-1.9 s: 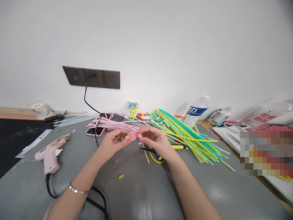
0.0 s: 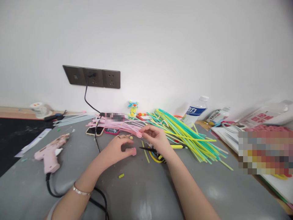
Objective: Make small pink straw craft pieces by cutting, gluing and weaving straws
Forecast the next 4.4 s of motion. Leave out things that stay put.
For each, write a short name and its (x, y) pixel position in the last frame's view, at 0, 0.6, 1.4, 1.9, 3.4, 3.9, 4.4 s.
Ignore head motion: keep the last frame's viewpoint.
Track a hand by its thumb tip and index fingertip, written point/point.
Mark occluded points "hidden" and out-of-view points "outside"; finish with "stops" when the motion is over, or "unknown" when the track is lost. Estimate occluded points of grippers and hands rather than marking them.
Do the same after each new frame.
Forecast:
small pink coil: (139, 134) (133, 138) (131, 137) (132, 137) (133, 138) (131, 137) (131, 140)
black and yellow pliers: (160, 153) (160, 153) (174, 144) (159, 156) (164, 158) (163, 146) (168, 147)
left hand: (136, 150)/(136, 145) (134, 137)/(130, 142) (132, 135)/(128, 137) (132, 137)/(130, 139) (133, 136)/(132, 139) (131, 132)/(130, 138) (135, 138)/(131, 141)
right hand: (140, 133)/(140, 133) (138, 134)/(135, 133) (176, 158)/(173, 142) (171, 174)/(157, 150) (174, 172)/(165, 152) (167, 154)/(164, 138) (130, 142)/(128, 137)

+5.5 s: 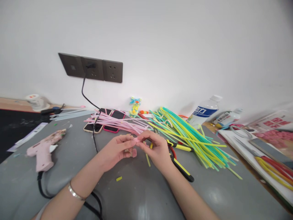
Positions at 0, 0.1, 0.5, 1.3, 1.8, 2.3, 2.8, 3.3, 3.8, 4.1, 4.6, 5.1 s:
left hand: (137, 141)/(136, 145) (137, 141)/(136, 145) (137, 140)/(135, 146) (134, 136)/(133, 143) (135, 136)/(134, 142) (134, 138)/(134, 144) (136, 137)/(133, 146) (138, 139)/(136, 146) (137, 139)/(134, 147) stops
right hand: (136, 142)/(137, 141) (136, 141)/(137, 141) (137, 140)/(136, 141) (136, 140)/(134, 142) (136, 141)/(133, 141) (136, 142)/(133, 143) (137, 141)/(133, 141) (137, 141)/(135, 141) (137, 141)/(135, 142) (137, 140)/(135, 140) (137, 140)/(136, 140) (134, 144)/(133, 136)

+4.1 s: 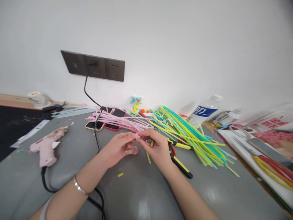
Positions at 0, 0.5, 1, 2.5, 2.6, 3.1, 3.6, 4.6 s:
cream craft piece with pink top: (133, 150) (133, 150) (133, 150) (129, 139) (130, 139) (134, 139) (134, 138) (136, 137)
small pink coil: (137, 136) (138, 136) (136, 137) (138, 146) (138, 143) (141, 137) (141, 136) (146, 131)
left hand: (137, 135)/(138, 141) (137, 134)/(136, 141) (137, 135)/(136, 142) (131, 141)/(129, 140) (132, 142)/(130, 141) (138, 140)/(137, 138) (137, 140)/(136, 137) (138, 135)/(142, 135)
right hand: (138, 138)/(137, 137) (138, 137)/(138, 138) (136, 141)/(135, 133) (138, 147)/(138, 147) (137, 145)/(138, 144) (139, 140)/(139, 136) (140, 138)/(138, 136) (145, 133)/(144, 131)

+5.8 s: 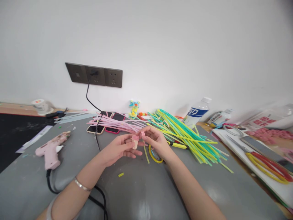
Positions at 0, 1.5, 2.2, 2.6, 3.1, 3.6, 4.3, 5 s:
cream craft piece with pink top: (135, 142) (138, 146) (138, 148) (139, 148) (138, 145) (139, 146) (138, 144) (138, 143)
small pink coil: (143, 134) (143, 136) (144, 143) (143, 143) (141, 137) (145, 138) (144, 135) (142, 137)
left hand: (139, 143)/(142, 137) (141, 146)/(141, 142) (140, 148)/(143, 146) (141, 148)/(139, 144) (139, 139)/(141, 140) (142, 148)/(135, 146) (142, 146)/(132, 144) (141, 145)/(130, 144)
right hand: (142, 135)/(140, 134) (143, 137)/(142, 136) (145, 146)/(142, 143) (144, 146)/(139, 142) (141, 141)/(137, 137) (143, 140)/(141, 138) (143, 139)/(142, 134) (140, 139)/(138, 136)

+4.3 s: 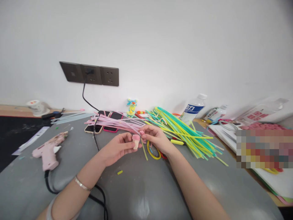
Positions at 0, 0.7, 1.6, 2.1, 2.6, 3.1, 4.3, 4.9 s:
left hand: (139, 144)/(130, 142) (139, 142)/(128, 142) (141, 144)/(133, 140) (139, 141)/(135, 137) (141, 146)/(142, 145) (139, 140)/(137, 143) (139, 139)/(140, 139) (140, 141)/(140, 141)

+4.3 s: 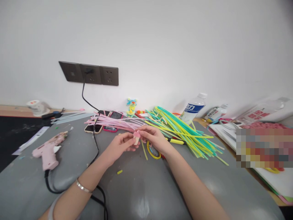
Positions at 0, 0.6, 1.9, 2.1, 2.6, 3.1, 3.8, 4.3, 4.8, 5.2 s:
cream craft piece with pink top: (136, 138) (137, 140) (136, 139) (136, 139) (132, 132) (133, 134) (137, 138) stops
left hand: (138, 138)/(140, 139) (139, 141)/(140, 141) (139, 141)/(139, 138) (139, 141)/(139, 138) (134, 134)/(136, 131) (134, 134)/(136, 133) (138, 141)/(140, 139) stops
right hand: (139, 131)/(136, 132) (139, 132)/(137, 132) (138, 134)/(139, 129) (138, 134)/(138, 130) (140, 130)/(141, 125) (136, 134)/(137, 133) (141, 133)/(140, 133) (140, 136)/(140, 135) (140, 135)/(140, 136) (141, 134)/(138, 132)

